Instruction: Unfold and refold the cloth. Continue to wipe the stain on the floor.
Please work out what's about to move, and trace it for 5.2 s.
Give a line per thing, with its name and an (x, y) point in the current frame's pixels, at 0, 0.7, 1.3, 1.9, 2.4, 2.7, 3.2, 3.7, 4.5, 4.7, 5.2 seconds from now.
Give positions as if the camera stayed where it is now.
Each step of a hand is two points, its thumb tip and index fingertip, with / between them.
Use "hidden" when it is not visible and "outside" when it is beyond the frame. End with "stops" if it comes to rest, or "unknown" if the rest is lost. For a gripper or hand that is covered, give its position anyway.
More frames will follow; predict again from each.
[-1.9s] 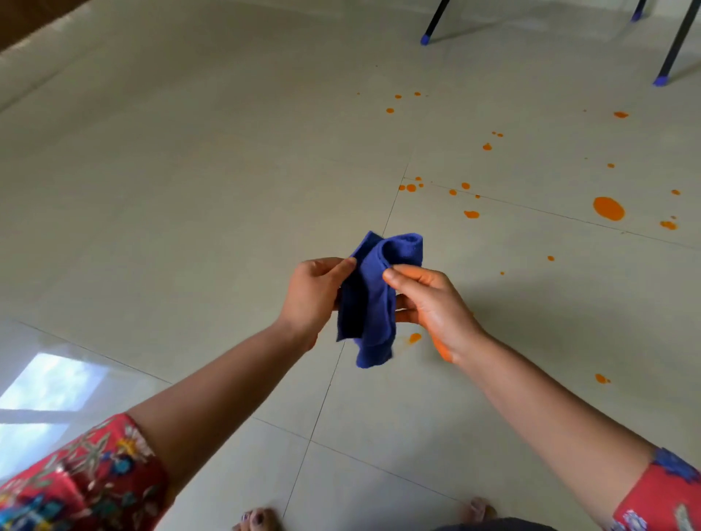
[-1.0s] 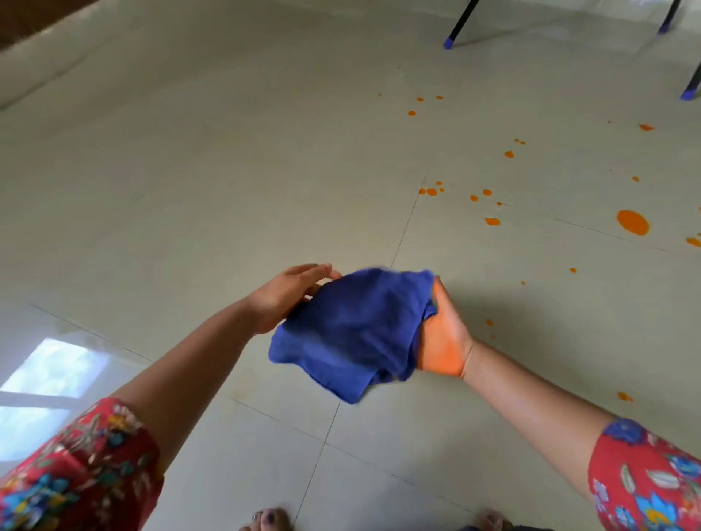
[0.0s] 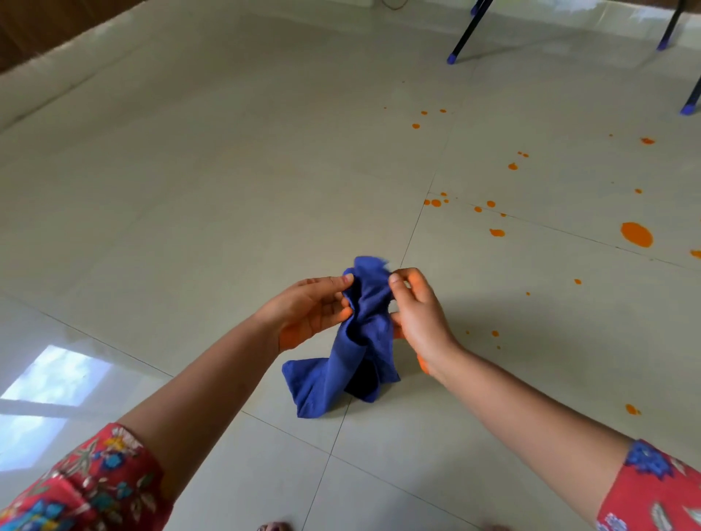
blue cloth: (356, 342) (360, 326) (367, 247) (346, 189) (353, 332) (352, 334) (352, 289) (343, 356) (378, 353) (447, 331) (439, 405)
left hand: (352, 279)/(354, 287) (350, 265)/(358, 243) (307, 263)/(307, 257) (263, 159)/(264, 158) (312, 291)/(300, 261) (287, 300)/(313, 281) (284, 254)/(293, 254) (281, 358)/(286, 359) (334, 319)/(339, 315) (400, 311)/(409, 303) (349, 335)/(341, 302)
right hand: (391, 273)/(386, 283) (382, 255)/(385, 255) (402, 152)/(400, 161) (418, 134)/(414, 148) (391, 291)/(397, 268) (417, 295)/(393, 273) (405, 261)/(382, 254) (394, 351)/(394, 350) (410, 337)/(392, 334) (484, 342)/(462, 332) (402, 414)/(394, 375)

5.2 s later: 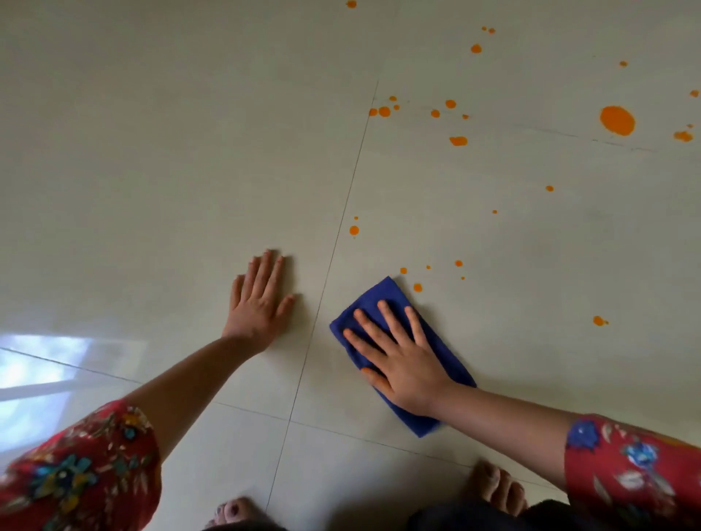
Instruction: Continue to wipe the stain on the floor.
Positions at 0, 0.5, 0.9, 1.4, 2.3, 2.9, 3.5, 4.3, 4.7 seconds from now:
blue cloth: (400, 353) (363, 330) (367, 288) (407, 263) (490, 265) (492, 267) (562, 212) (526, 279) (562, 346)
left hand: (291, 295)/(279, 256) (282, 289)/(275, 256) (282, 287)/(271, 253) (340, 288)/(333, 257) (341, 294)/(335, 265) (425, 288)/(411, 246) stops
right hand: (362, 368)/(349, 329) (330, 341)/(309, 313) (339, 286)/(329, 256) (378, 257)/(372, 229) (467, 249)/(467, 225) (468, 256)/(461, 233) (542, 191)/(554, 173) (497, 266)/(494, 239) (523, 328)/(522, 297)

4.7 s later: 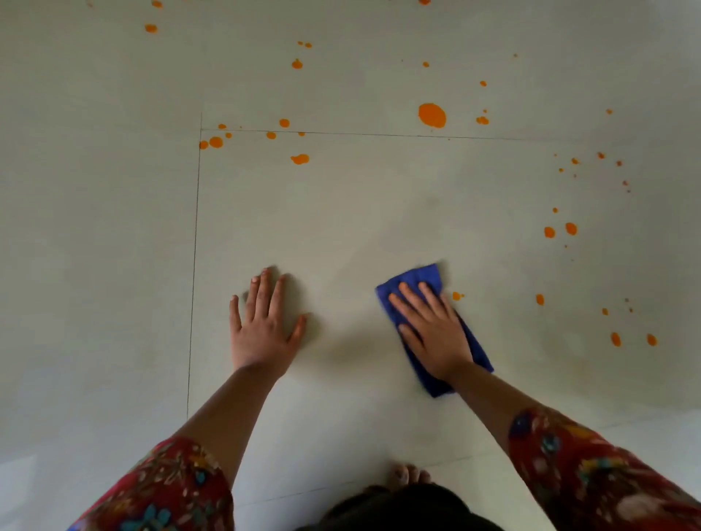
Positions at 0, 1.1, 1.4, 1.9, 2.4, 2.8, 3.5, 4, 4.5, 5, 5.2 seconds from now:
blue cloth: (434, 330) (451, 301) (503, 305) (536, 323) (667, 322) outside (658, 345) (649, 307) (639, 297) (615, 325) (645, 341)
left hand: (303, 314)/(278, 277) (402, 313)/(390, 275) (407, 315)/(398, 275) (441, 280)/(428, 255) (536, 289)/(526, 270) (536, 296)/(532, 274) (568, 311)/(546, 266) (560, 323)/(540, 272) (559, 323)/(538, 273) (559, 324)/(540, 272) (559, 323)/(543, 269)
right hand: (401, 324)/(394, 294) (424, 293)/(418, 266) (485, 290)/(476, 269) (571, 305)/(563, 292) (697, 307)/(653, 292) outside (649, 319)/(669, 313) (639, 284)/(656, 275) (621, 276)/(631, 260) (593, 309)/(598, 287) (622, 321)/(628, 299)

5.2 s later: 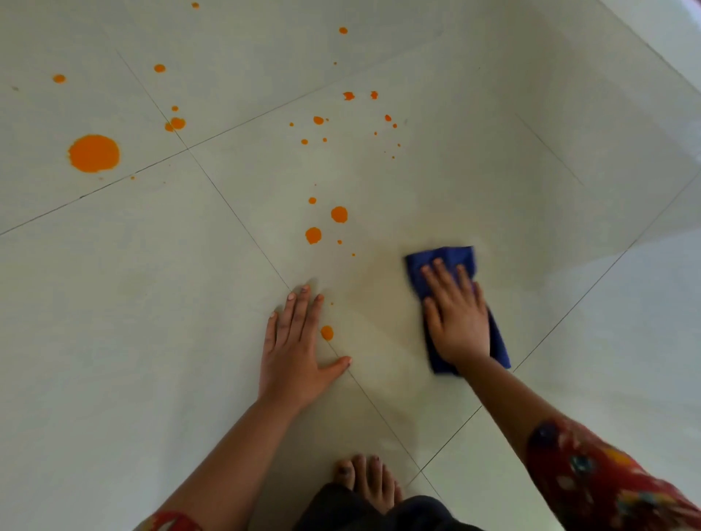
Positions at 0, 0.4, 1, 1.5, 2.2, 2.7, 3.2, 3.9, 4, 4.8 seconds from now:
blue cloth: (456, 311) (438, 321) (390, 311) (354, 358) (367, 242) (326, 252) (306, 269) (361, 214) (322, 225) (399, 168)
left hand: (350, 356)/(316, 293) (302, 337)/(275, 292) (261, 342)/(248, 303) (256, 342)/(251, 307) (238, 266)/(241, 250) (238, 237)/(225, 206) (224, 234)/(219, 206) (215, 236)/(207, 209) (214, 231)/(205, 206) (274, 157)/(261, 126)
right hand: (428, 299)/(427, 267) (412, 309)/(413, 277) (358, 304)/(361, 269) (327, 373)/(301, 345) (334, 235)/(334, 204) (298, 258)/(283, 232) (276, 276)/(262, 244) (333, 205)/(333, 179) (290, 225)/(284, 197) (375, 152)/(381, 131)

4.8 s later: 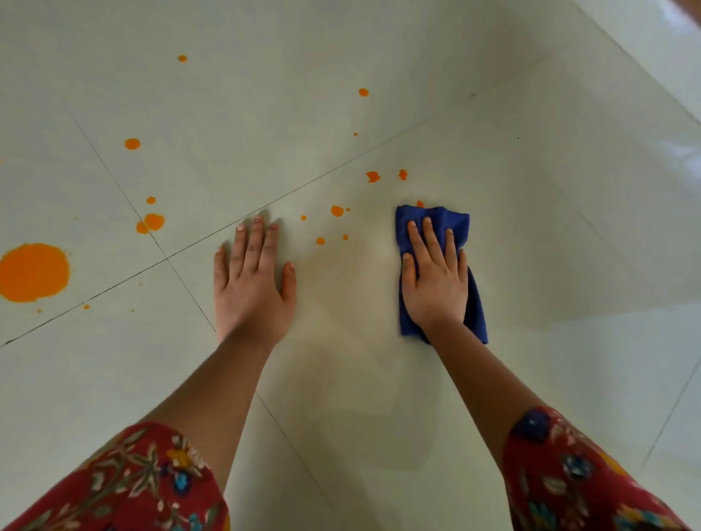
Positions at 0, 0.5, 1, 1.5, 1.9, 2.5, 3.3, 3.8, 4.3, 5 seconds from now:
blue cloth: (438, 274) (419, 249) (427, 249) (448, 251) (429, 264) (396, 182) (412, 132) (403, 137) (427, 133) (330, 251)
left hand: (282, 264)/(266, 223) (284, 266)/(266, 225) (283, 266)/(265, 225) (284, 269)/(265, 229) (284, 271)/(265, 229) (267, 188)/(259, 164) (265, 180)/(258, 148) (264, 181)/(257, 150) (265, 179)/(258, 148) (223, 269)/(216, 229)
right hand: (409, 255)/(415, 223) (391, 237)/(388, 207) (398, 239)/(395, 211) (420, 235)/(425, 209) (403, 253)/(405, 224) (373, 167)/(384, 143) (388, 115)/(396, 99) (379, 117)/(386, 104) (403, 120)/(409, 106) (298, 253)/(292, 222)

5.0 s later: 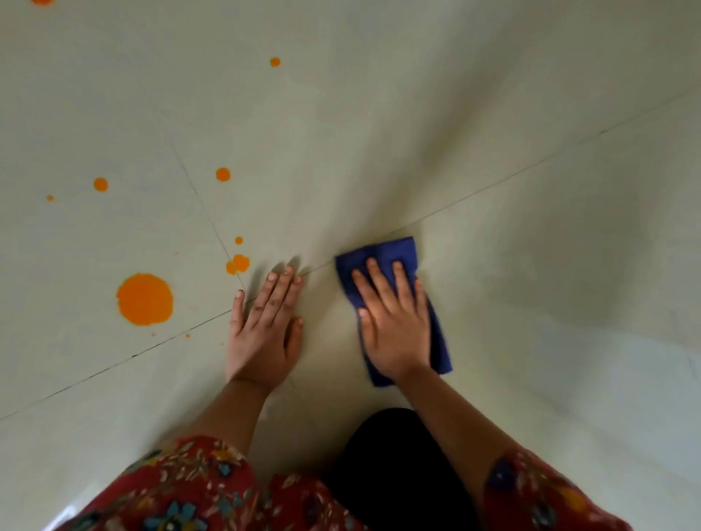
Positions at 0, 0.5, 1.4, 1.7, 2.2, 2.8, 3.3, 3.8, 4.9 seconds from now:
blue cloth: (392, 310) (408, 281) (507, 303) (392, 198) (392, 217) (374, 294) (357, 377) (282, 408) (91, 449)
left hand: (295, 314)/(292, 273) (292, 315)/(289, 274) (293, 314)/(287, 275) (294, 314)/(288, 275) (293, 314)/(289, 275) (295, 315)/(293, 275) (248, 357)/(240, 317) (136, 444)/(97, 382) outside
right hand: (362, 306)/(361, 270) (381, 274)/(384, 238) (479, 287)/(500, 257) (361, 193)/(368, 158) (362, 209)/(367, 174) (341, 291)/(343, 252) (323, 383)/(311, 349) (246, 411)/(238, 371) (51, 454)/(31, 417)

